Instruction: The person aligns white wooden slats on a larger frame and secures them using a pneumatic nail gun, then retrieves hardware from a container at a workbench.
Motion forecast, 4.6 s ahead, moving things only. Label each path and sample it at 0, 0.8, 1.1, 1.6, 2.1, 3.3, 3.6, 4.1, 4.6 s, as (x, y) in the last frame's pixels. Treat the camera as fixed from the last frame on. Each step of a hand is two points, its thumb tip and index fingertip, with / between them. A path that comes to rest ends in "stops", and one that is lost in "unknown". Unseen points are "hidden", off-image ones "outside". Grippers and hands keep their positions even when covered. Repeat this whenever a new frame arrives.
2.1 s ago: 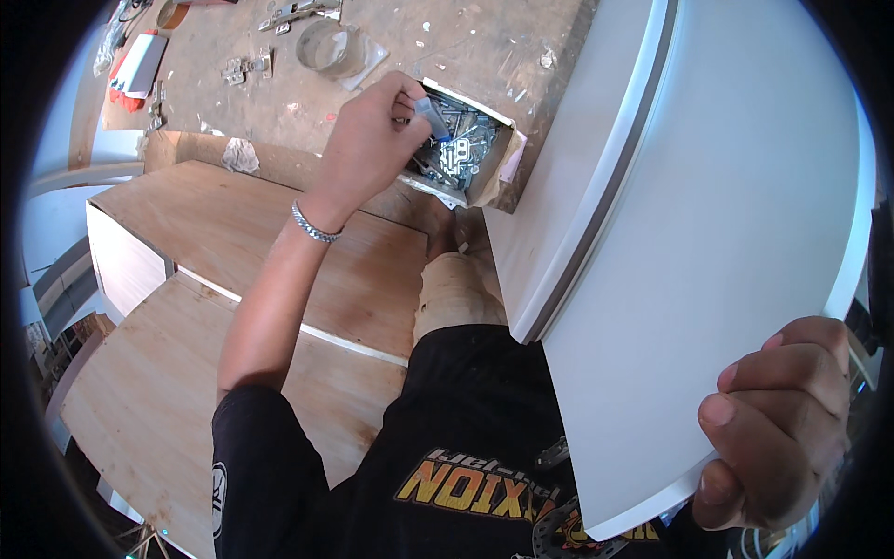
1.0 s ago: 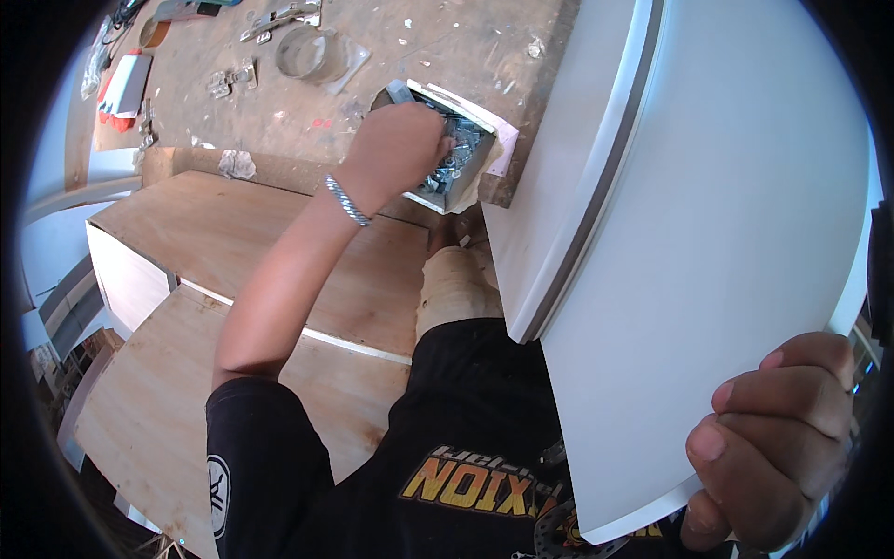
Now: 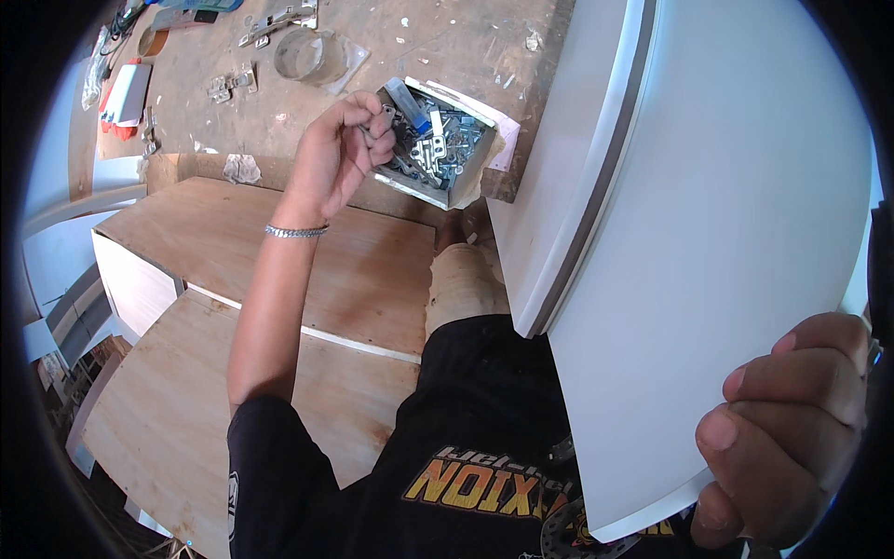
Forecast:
small cardboard box of hardware: (433, 141) (433, 141) (433, 141) (425, 139) (436, 139) (428, 106) (427, 100) (422, 90) (426, 96)
blue and clear plastic blade case: (408, 106) (408, 106) (408, 106) (411, 101) (473, 170) (439, 143) (448, 121) (455, 117) (443, 130)
white cabinet door with hinges: (715, 256) (713, 251) (714, 255) (723, 251) (711, 244) (718, 218) (725, 219) (727, 214) (720, 217)
left hand: (367, 109)/(371, 110) (397, 136)/(409, 127) (389, 132)/(392, 116) (423, 168)/(411, 194) (401, 139)/(387, 160) (403, 142)/(403, 147) (405, 138)/(402, 149) (404, 134)/(404, 145) (402, 138)/(400, 140)
right hand: (715, 510)/(733, 438) (717, 509)/(741, 430) (710, 508)/(733, 431) (696, 517)/(726, 436) (700, 501)/(724, 415) (694, 501)/(731, 420) (707, 490)/(733, 427) (697, 500)/(728, 430) (693, 513)/(730, 431)

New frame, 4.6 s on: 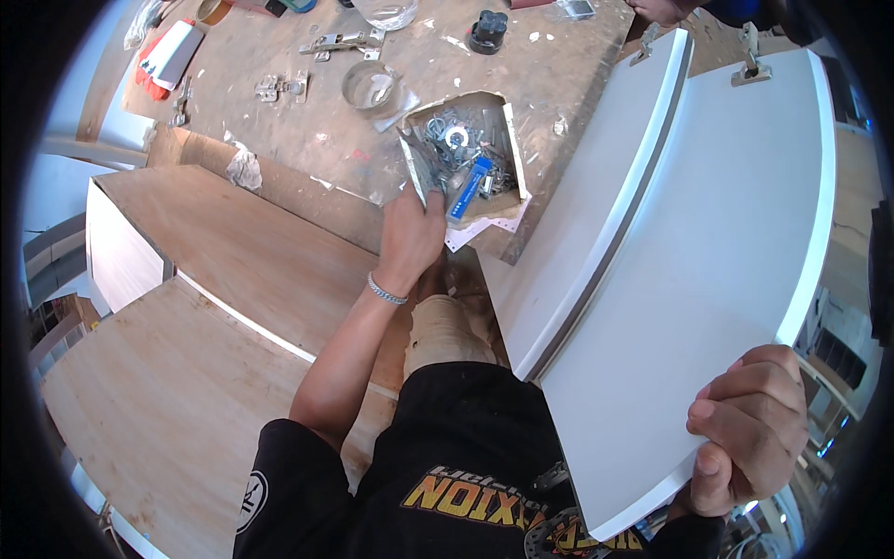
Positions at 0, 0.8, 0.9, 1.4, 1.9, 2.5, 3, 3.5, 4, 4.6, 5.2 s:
blue and clear plastic blade case: (469, 190) (479, 173) (479, 173) (479, 173) (479, 173) (479, 173) (479, 173) (479, 173) (479, 173) hidden hidden
white cabinet door with hinges: (696, 286) (697, 292) (690, 286) (687, 290) (689, 291) (676, 284) (683, 273) (649, 295) (644, 272) stops
strip of brad nails: hidden hidden hidden hidden hidden hidden hidden hidden (480, 406) outside (429, 543)
left hand: (435, 189)/(429, 190) (446, 160)/(428, 152) (464, 155)/(459, 142) (464, 127)/(468, 127) (459, 148)/(459, 143) (467, 132)/(468, 127) (472, 123)/(470, 120) (457, 135)/(449, 128) (469, 425)/(468, 399) outside (434, 549)/(429, 538)
right hand: (691, 460)/(703, 423) (692, 455)/(705, 424) (686, 447)/(699, 416) (696, 466)/(701, 427) (692, 466)/(700, 424) (695, 421)/(694, 393) (691, 423)/(696, 393) (688, 418)/(696, 412) (696, 522)/(706, 485) outside (431, 555)/(427, 547)

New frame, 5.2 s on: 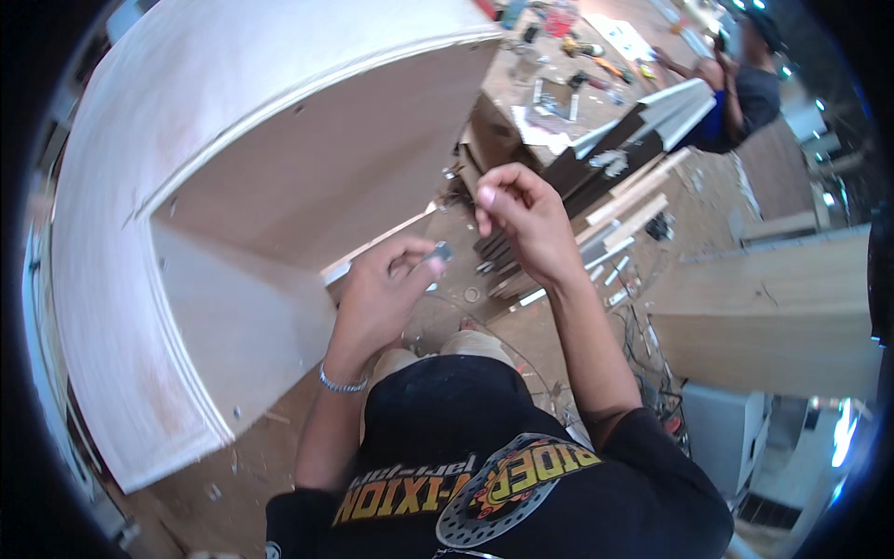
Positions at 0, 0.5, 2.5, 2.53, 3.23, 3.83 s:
strip of brad nails: (439, 253) (404, 330) (124, 502) (121, 501) hidden hidden
left hand: (438, 266)/(435, 256) (405, 333)/(407, 330) (125, 505)/(121, 500) (121, 503)/(118, 498) unknown
right hand: (484, 191)/(481, 188) (532, 116)/(522, 114) (124, 503)/(123, 500) (121, 501)/(120, 499) unknown

